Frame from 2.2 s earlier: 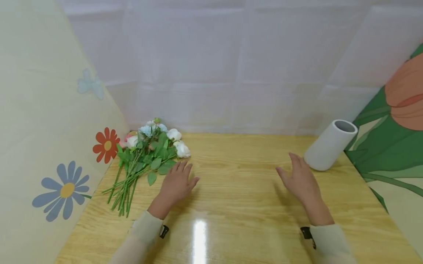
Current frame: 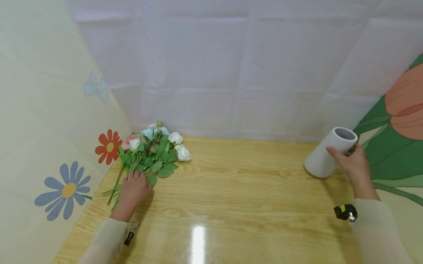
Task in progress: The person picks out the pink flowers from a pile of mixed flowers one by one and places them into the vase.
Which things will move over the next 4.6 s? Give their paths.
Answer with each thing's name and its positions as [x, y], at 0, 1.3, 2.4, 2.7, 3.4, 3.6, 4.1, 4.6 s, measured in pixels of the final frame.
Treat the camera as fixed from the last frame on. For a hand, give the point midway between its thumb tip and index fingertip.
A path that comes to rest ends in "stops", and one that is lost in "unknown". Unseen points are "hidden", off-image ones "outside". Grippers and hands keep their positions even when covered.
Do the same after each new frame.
white ceramic vase: [329, 153] [323, 156] [303, 168] [301, 169] [298, 172] stops
white rose with leafy stem: [166, 164] [166, 165] [177, 166] [179, 166] [180, 157] [182, 159] [189, 161] [194, 159]
left hand: [155, 180] [150, 175] [160, 178] [165, 178] [178, 177] [182, 177] [193, 175] [202, 169]
right hand: [351, 144] [342, 145] [320, 155] [318, 157] [315, 159] stops

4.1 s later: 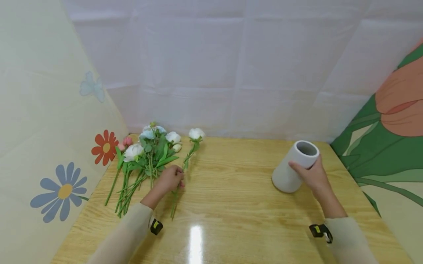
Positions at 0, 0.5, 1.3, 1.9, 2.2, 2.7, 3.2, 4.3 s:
white ceramic vase: [295, 167] [294, 167] [291, 170] [289, 172] [288, 174] [286, 178] [284, 182] [283, 185]
white rose with leafy stem: [188, 159] [193, 157] [199, 161] stops
left hand: [192, 174] [201, 167] [206, 172] [201, 174] [185, 173] [166, 174] [160, 177] [157, 174]
right hand: [311, 155] [311, 155] [308, 157] [305, 160] [303, 162] [301, 166] [298, 171] [296, 173]

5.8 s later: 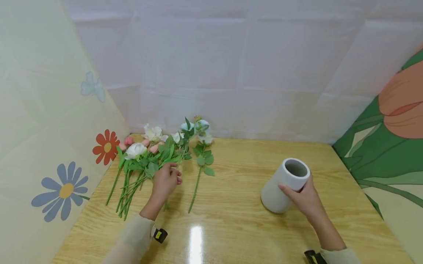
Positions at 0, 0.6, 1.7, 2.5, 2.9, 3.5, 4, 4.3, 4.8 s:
light blue flower sprig: [184, 147] [206, 155] [210, 157] stops
large white peony with leaves: [146, 165] [146, 165] [146, 165] [146, 165] [148, 166] [147, 162] [162, 156] [178, 153] [195, 158]
left hand: [187, 167] [211, 169] [209, 175] [173, 177] [164, 183] [154, 185] [170, 177] [185, 174] [198, 175]

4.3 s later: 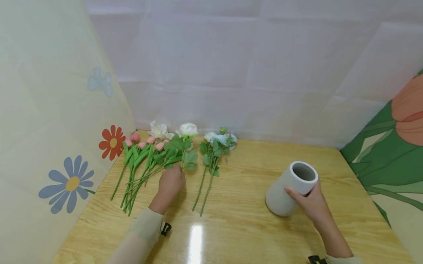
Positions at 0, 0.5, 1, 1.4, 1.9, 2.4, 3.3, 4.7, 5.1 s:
large white peony with leaves: [184, 152] [200, 157] [196, 160] stops
cream tulip: [170, 161] [170, 161] [170, 161] [170, 161] [170, 161] [170, 161] [189, 167] stops
left hand: [190, 173] [202, 175] [195, 175] [171, 170] [161, 172] [163, 173] [193, 183] [163, 173] [165, 174]

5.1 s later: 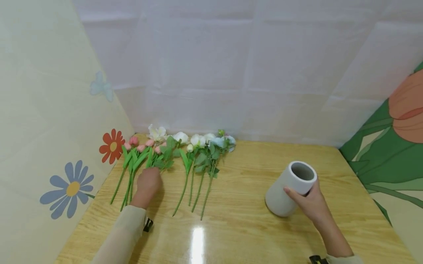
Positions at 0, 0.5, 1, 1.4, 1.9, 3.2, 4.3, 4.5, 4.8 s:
white rose with leafy stem: [167, 156] [178, 160] stops
pink tulip: [135, 168] [135, 168] [135, 168] [135, 168] [135, 168] [131, 166] [142, 154] [149, 153] [156, 151]
left hand: [164, 177] [184, 180] [178, 182] [157, 179] [141, 182] [134, 185] [151, 164] [157, 163] [165, 163]

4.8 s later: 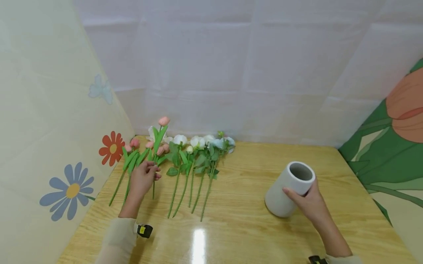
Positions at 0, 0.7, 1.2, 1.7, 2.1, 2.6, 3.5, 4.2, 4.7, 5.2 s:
pink tulip: [155, 153] [169, 152] [179, 148] [187, 147] [195, 147] [205, 148] [220, 144] [234, 144] [248, 140] [262, 130]
left hand: [165, 164] [179, 164] [188, 161] [197, 159] [204, 161] [214, 162] [230, 160] [244, 160] [260, 158] [277, 150]

